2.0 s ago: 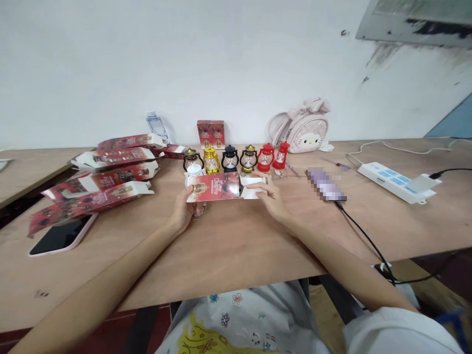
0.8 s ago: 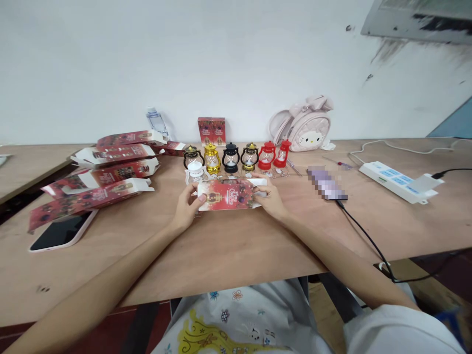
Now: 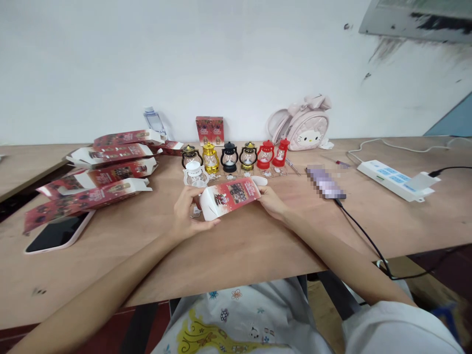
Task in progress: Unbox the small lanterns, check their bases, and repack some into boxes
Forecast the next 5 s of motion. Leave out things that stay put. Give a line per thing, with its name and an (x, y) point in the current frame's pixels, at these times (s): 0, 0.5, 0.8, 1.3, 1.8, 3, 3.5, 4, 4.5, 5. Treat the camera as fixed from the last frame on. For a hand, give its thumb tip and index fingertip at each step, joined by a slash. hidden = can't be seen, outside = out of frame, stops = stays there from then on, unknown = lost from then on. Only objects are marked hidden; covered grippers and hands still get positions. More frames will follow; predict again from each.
red printed lantern box: (229, 197) (232, 194) (228, 187) (221, 196) (222, 196) (233, 191) (235, 189) (238, 187) (241, 184) (237, 186)
small black lantern: hidden hidden (267, 172) (280, 176) stops
left hand: (221, 218)/(208, 193) (219, 216)/(207, 192) (214, 210)/(199, 186) (215, 211)/(206, 184) (220, 213)/(213, 194) (224, 211)/(212, 191) (219, 211)/(210, 189) (217, 207)/(217, 192) (215, 203)/(219, 191) (213, 206)/(229, 195)
right hand: (244, 197)/(243, 194) (249, 192)/(248, 190) (273, 169)/(272, 170) (288, 158)/(288, 161) (284, 166)/(289, 157) (247, 195)/(241, 181) (247, 195)/(240, 182) (249, 197)/(237, 184) (246, 196)/(239, 182) (246, 198)/(232, 188)

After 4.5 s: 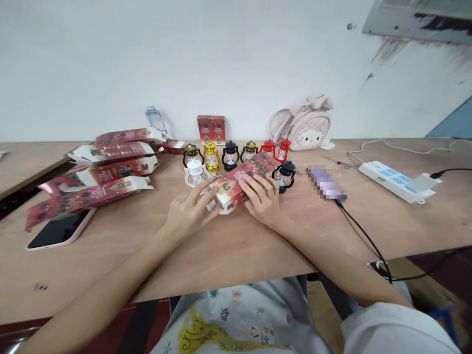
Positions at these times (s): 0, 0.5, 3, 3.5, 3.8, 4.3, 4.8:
red printed lantern box: (242, 183) (238, 186) hidden (122, 134) (111, 137) (103, 139) (107, 137)
left hand: (216, 202)/(221, 190) (214, 205)/(230, 194) unknown
right hand: (247, 195)/(240, 181) (247, 197)/(233, 187) (269, 183)/(264, 172) (274, 175)/(279, 159) (273, 175)/(279, 161) (274, 174)/(283, 159) (269, 181)/(283, 166)

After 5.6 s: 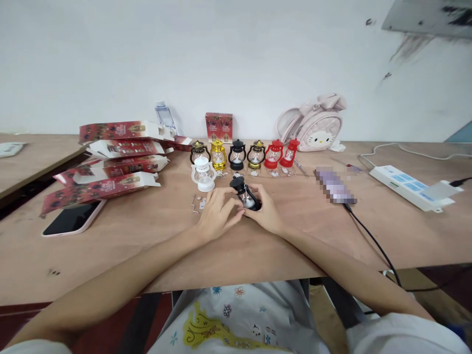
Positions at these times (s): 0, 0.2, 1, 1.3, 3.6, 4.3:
small black lantern: (246, 195) (246, 194) (243, 200) stops
thin wire lantern handle: (246, 193) (245, 192) (225, 190) hidden hidden hidden
left hand: (241, 208)/(239, 206) (240, 207)/(236, 207) (224, 184)/(218, 188) (231, 190)/(216, 203) (223, 192)/(209, 203) (223, 191)/(210, 202)
right hand: (240, 209)/(246, 189) (240, 209)/(246, 189) (253, 191)/(252, 196) (250, 193)/(250, 199) (250, 191)/(249, 197) (253, 191)/(253, 196)

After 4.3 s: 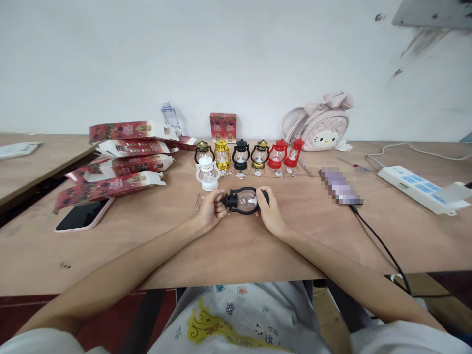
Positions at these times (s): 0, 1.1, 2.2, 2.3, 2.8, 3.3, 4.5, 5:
small black lantern: (245, 201) (259, 187) (260, 187) (260, 187) (260, 188) (259, 185) (242, 195) (242, 195)
left hand: (226, 190)/(213, 201) (237, 207)/(235, 205) (231, 206)/(228, 203) (230, 203)/(228, 203) (239, 204)/(238, 202) (238, 206)/(240, 207) (236, 207)/(233, 191) (240, 206)/(233, 191)
right hand: (256, 191)/(256, 195) (273, 180)/(274, 186) (274, 180)/(274, 185) (274, 180)/(274, 185) (274, 179)/(273, 186) (273, 178)/(274, 186) (256, 191)/(256, 190) (256, 190)/(254, 186)

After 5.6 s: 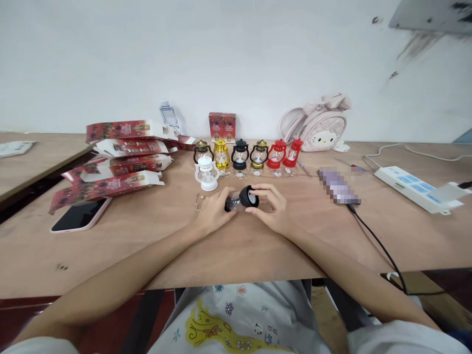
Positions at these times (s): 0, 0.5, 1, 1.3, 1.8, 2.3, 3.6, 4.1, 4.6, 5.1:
left hand: (235, 207)/(235, 193) (236, 207)/(235, 193) (237, 206)/(235, 193) (236, 207)/(235, 194) (237, 209)/(235, 194) (241, 215)/(238, 201) (244, 220)/(241, 203) stops
right hand: (248, 210)/(249, 195) (249, 206)/(251, 191) (257, 192)/(254, 194) (258, 193)/(255, 195) (261, 196)/(253, 194) (264, 198)/(255, 198) (266, 199)/(255, 198) stops

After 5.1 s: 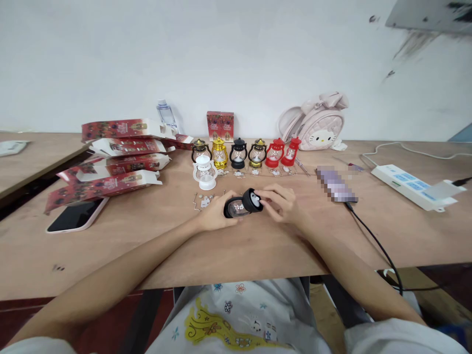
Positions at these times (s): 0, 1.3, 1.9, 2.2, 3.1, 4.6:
small black lantern: (241, 205) (241, 204) (241, 204) (241, 204) (224, 188) (224, 193)
left hand: (242, 220)/(241, 202) (242, 219)/(240, 202) (241, 220)/(241, 203) (241, 218)/(240, 202) (221, 193)/(213, 182) (222, 196)/(217, 190)
right hand: (263, 201)/(255, 194) (260, 199)/(257, 198) (262, 201)/(254, 199) (262, 198)/(256, 199) (262, 185)/(260, 189) (235, 201)/(237, 198)

